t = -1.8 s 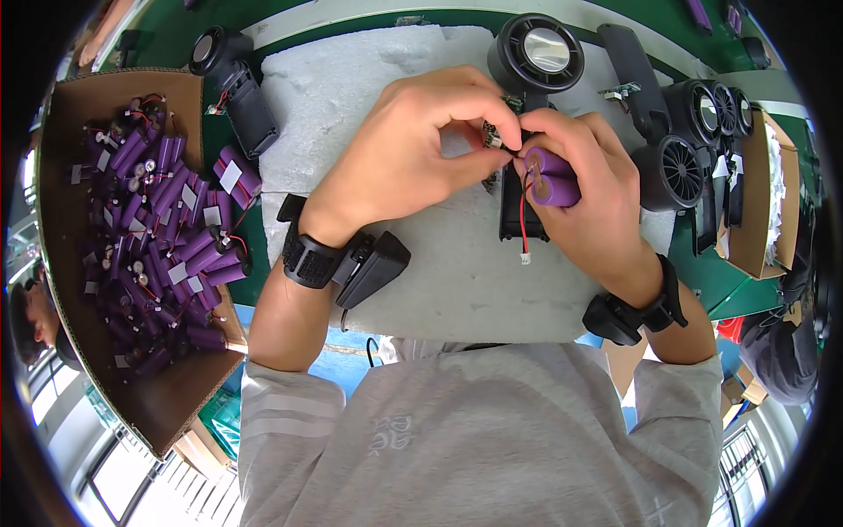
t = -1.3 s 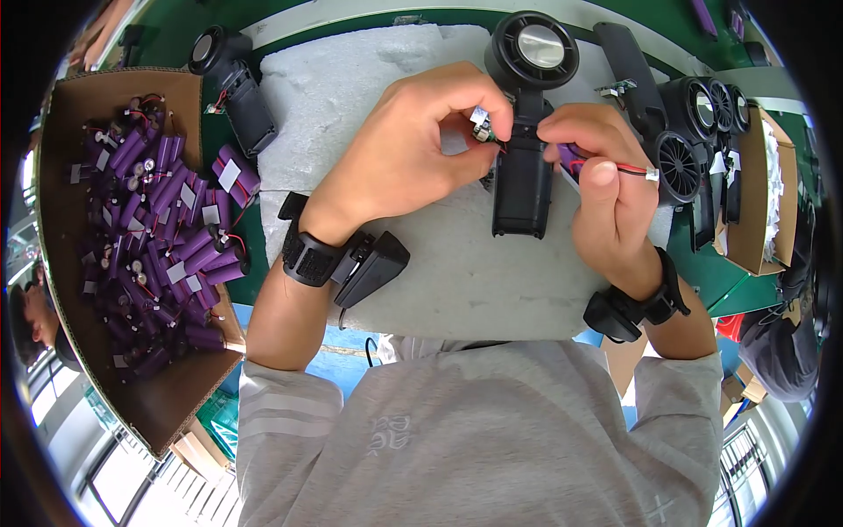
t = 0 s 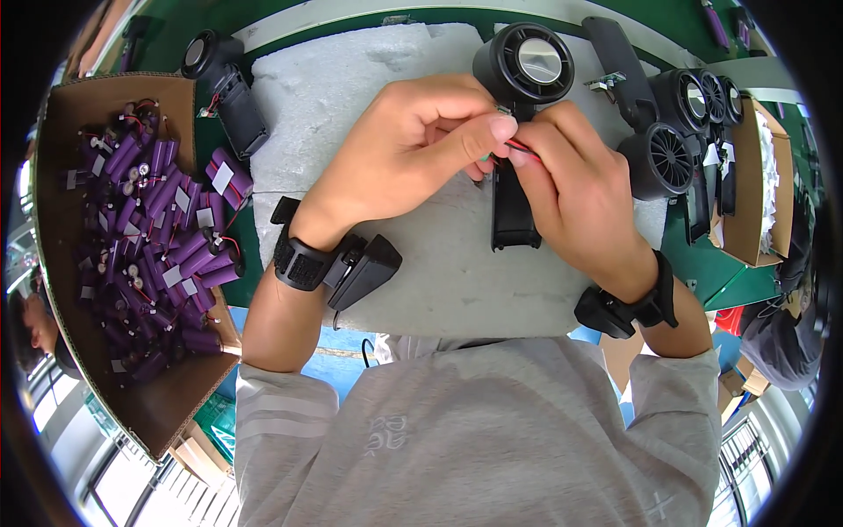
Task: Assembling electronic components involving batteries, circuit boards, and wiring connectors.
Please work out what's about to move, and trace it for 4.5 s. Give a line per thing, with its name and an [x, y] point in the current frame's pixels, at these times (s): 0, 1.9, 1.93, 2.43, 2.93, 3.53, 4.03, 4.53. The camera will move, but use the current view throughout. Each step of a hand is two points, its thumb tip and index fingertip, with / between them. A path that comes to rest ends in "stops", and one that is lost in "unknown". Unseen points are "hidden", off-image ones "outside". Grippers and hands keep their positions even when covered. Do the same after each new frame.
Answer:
black handheld fan body: [520, 103] [520, 103] [520, 103] [520, 103] [517, 108] [514, 136] stops
purple battery pack with wires: hidden [533, 197] [533, 197] [532, 196] [539, 204] [536, 213] stops
small green circuit board: [485, 155] [490, 116] [490, 116] [488, 116] [506, 123] [519, 121] [522, 125] [528, 130]
left hand: [512, 135]/[506, 143] [473, 153]/[487, 100] [473, 154]/[486, 100] [479, 156]/[484, 103] [477, 149]/[511, 104] [486, 139]/[506, 103] [491, 143]/[510, 115] [485, 147]/[508, 120]
right hand: [515, 155]/[517, 139] [513, 153]/[517, 147] [512, 153]/[517, 147] [510, 153]/[516, 148] [522, 142]/[529, 112] [516, 143]/[530, 95] [519, 144]/[521, 92] [517, 147]/[518, 100]

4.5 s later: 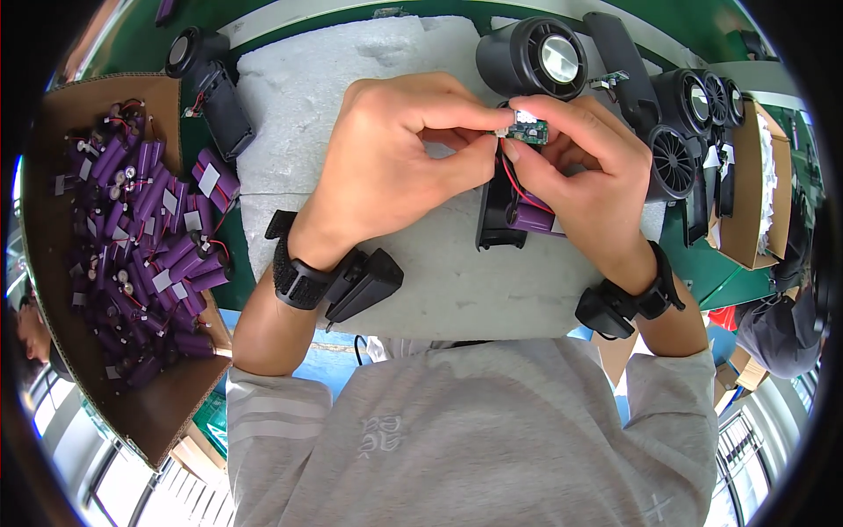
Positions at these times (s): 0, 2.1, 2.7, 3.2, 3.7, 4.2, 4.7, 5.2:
black handheld fan body: [511, 138] [506, 112] [507, 118] [509, 118] [508, 118] [505, 122] [509, 119] [507, 110]
small green circuit board: [524, 129] [508, 140] [509, 142] [510, 141] [511, 142] [502, 145] [505, 150] [506, 143]
left hand: [479, 146]/[504, 119] [477, 157]/[506, 118] [476, 161]/[510, 117] [477, 149]/[506, 117] [480, 145]/[508, 117] [476, 141]/[503, 120] [470, 147]/[517, 133] [456, 145]/[518, 129]
right hand: [513, 146]/[515, 97] [523, 150]/[524, 126] [527, 153]/[526, 130] [528, 149]/[527, 127] [527, 152]/[526, 130] [524, 151]/[521, 131] [526, 144]/[543, 135] [540, 223]/[548, 189]

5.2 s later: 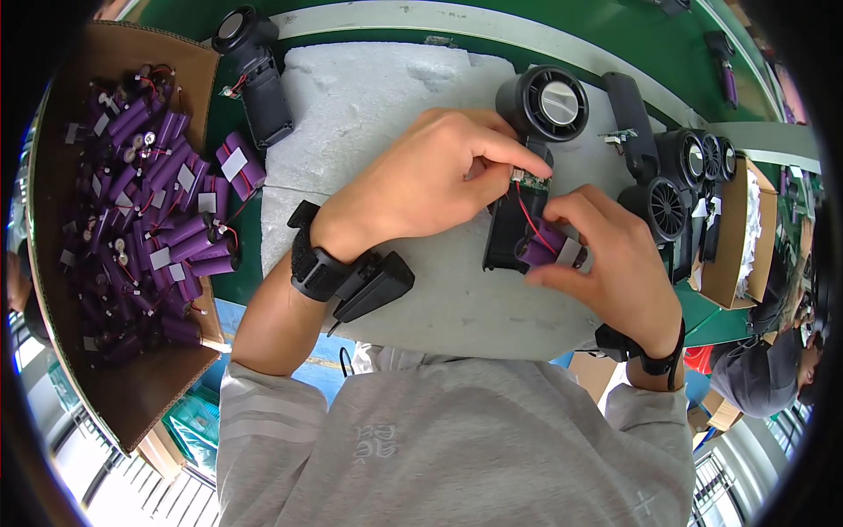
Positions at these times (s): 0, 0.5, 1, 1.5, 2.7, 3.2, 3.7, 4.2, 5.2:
black handheld fan body: [533, 150] [510, 131] [509, 131] [510, 132] [508, 134] [513, 129] stops
purple battery pack with wires: [549, 249] [550, 204] [551, 202] [549, 205] [543, 203] [552, 202] [554, 199] [555, 194] [561, 176]
small green circuit board: [529, 179] [510, 142] [511, 141] [511, 143] [508, 145] [513, 140] stops
left hand: [485, 174]/[542, 169] [485, 158]/[524, 137] [485, 160]/[517, 139] [493, 161]/[521, 137] [487, 160]/[518, 139] [489, 155]/[520, 134] [495, 155]/[527, 132] [500, 154]/[524, 131] [500, 157]/[521, 135]
right hand: [546, 254]/[559, 224] [569, 228]/[564, 184] [584, 220]/[567, 180] [574, 223]/[564, 186] [566, 222]/[559, 186] [580, 215]/[574, 190] [580, 211]/[582, 205] [586, 209]/[587, 198] [578, 189]/[563, 128]

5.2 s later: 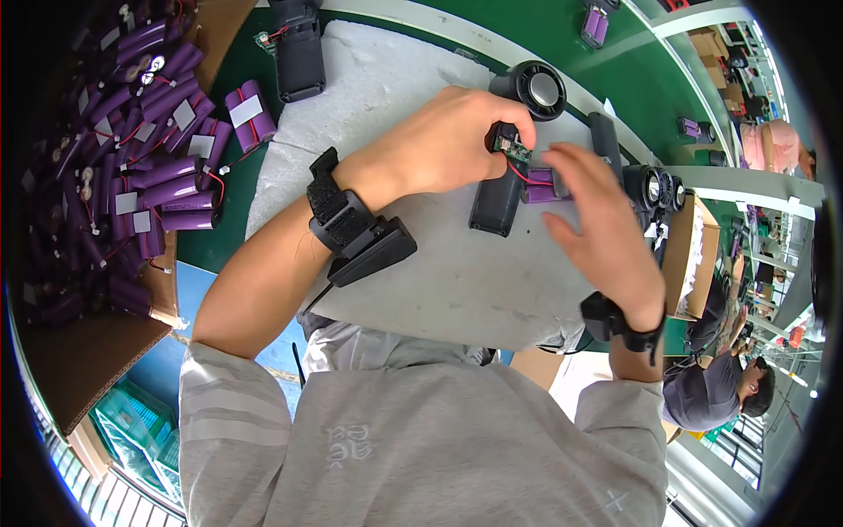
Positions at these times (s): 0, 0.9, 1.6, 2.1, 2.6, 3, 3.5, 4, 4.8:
purple battery pack with wires: [545, 186] [548, 226] [518, 219] [506, 213] [506, 211] [505, 208] stops
left hand: [496, 161]/[517, 147] [498, 165]/[521, 144] [502, 168]/[521, 152] [489, 157]/[525, 151] [474, 154]/[526, 152] [473, 154]/[526, 154] [500, 164]/[524, 157] [508, 183]/[532, 156] [492, 193]/[519, 157]
right hand: [556, 199]/[555, 146] [545, 290]/[528, 174] [513, 263]/[522, 179] [497, 252]/[510, 187] [504, 248]/[511, 201] [505, 248]/[507, 199] [502, 244]/[505, 193] [497, 239]/[519, 185] [491, 244]/[508, 169]

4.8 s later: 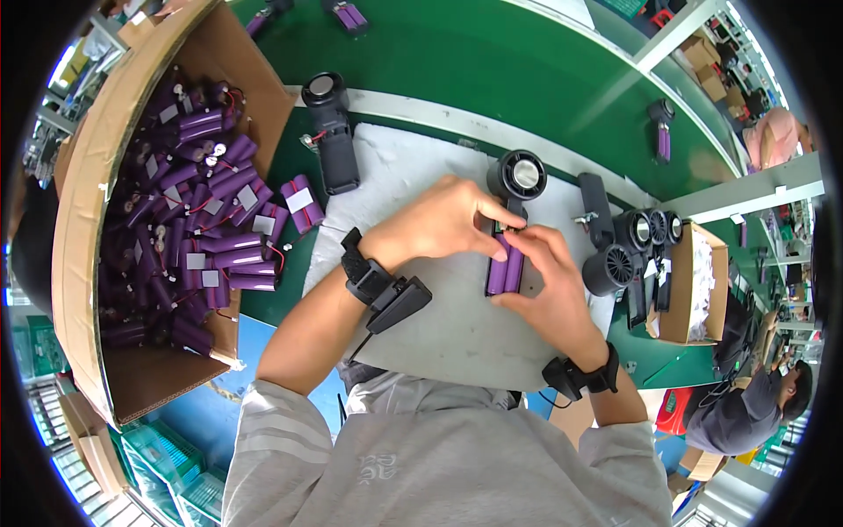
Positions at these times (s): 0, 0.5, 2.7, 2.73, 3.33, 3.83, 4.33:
black handheld fan body: [512, 215] [517, 187] [626, 82] stops
purple battery pack with wires: [504, 266] [511, 238] [605, 99] stops
black handheld fan body: [332, 132] [332, 132] [451, 168] [474, 179] [513, 214] [528, 222] [531, 222]
purple battery pack with wires: [302, 203] [302, 203] [533, 224] [538, 224] [535, 257] [540, 277] [551, 267]
small green circuit board: [308, 140] [308, 140] hidden hidden [492, 215] [505, 237] [515, 229]
left hand: [498, 257]/[519, 224] [502, 221]/[522, 187] [466, 168]/[460, 112] [493, 182]/[492, 126] [488, 232]/[510, 199] [499, 247]/[511, 234] [508, 243]/[515, 230]
right hand: [502, 301]/[509, 236] [512, 252]/[520, 196] [503, 242]/[519, 236] [507, 241]/[521, 235] [519, 254]/[532, 231] stops

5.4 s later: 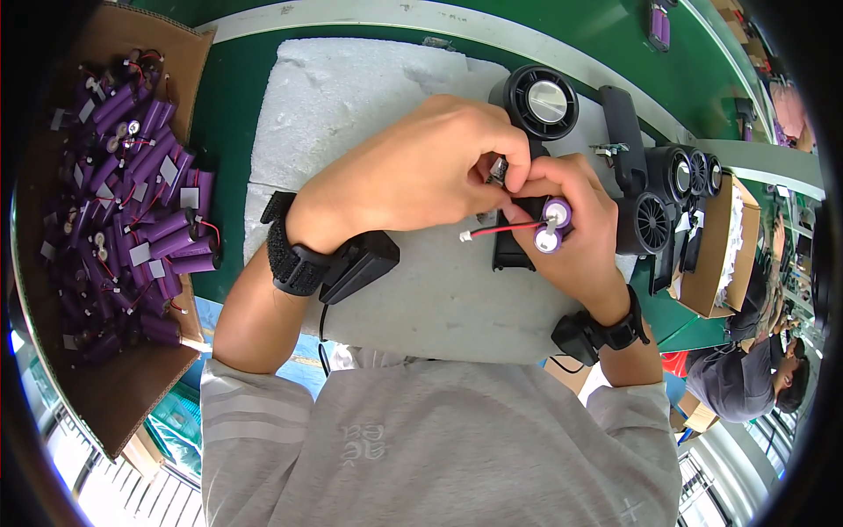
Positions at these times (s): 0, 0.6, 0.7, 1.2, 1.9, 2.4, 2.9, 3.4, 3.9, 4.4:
purple battery pack with wires: [553, 225] [592, 214] [590, 216] [591, 207] [564, 216] [577, 203] [566, 209] stops
small green circuit board: [499, 171] [489, 163] [485, 163] [484, 182] [484, 182] [484, 183] [506, 171] [495, 161] [501, 162] [505, 154]
left hand: [486, 188]/[503, 183] [480, 190]/[492, 183] [482, 191]/[492, 186] [529, 175]/[511, 180] [511, 186]/[510, 179] [520, 171]/[509, 176] [505, 178]/[505, 177] [484, 188]/[510, 167] [488, 192]/[508, 160] [498, 190]/[511, 153]
right hand: [514, 200]/[523, 170] [537, 188]/[553, 170] [539, 186]/[550, 180] [535, 189]/[545, 178] [514, 192]/[518, 183] [524, 187]/[529, 171] [513, 191]/[518, 179] [509, 196]/[510, 184] [511, 191]/[517, 185] [515, 188]/[523, 183]

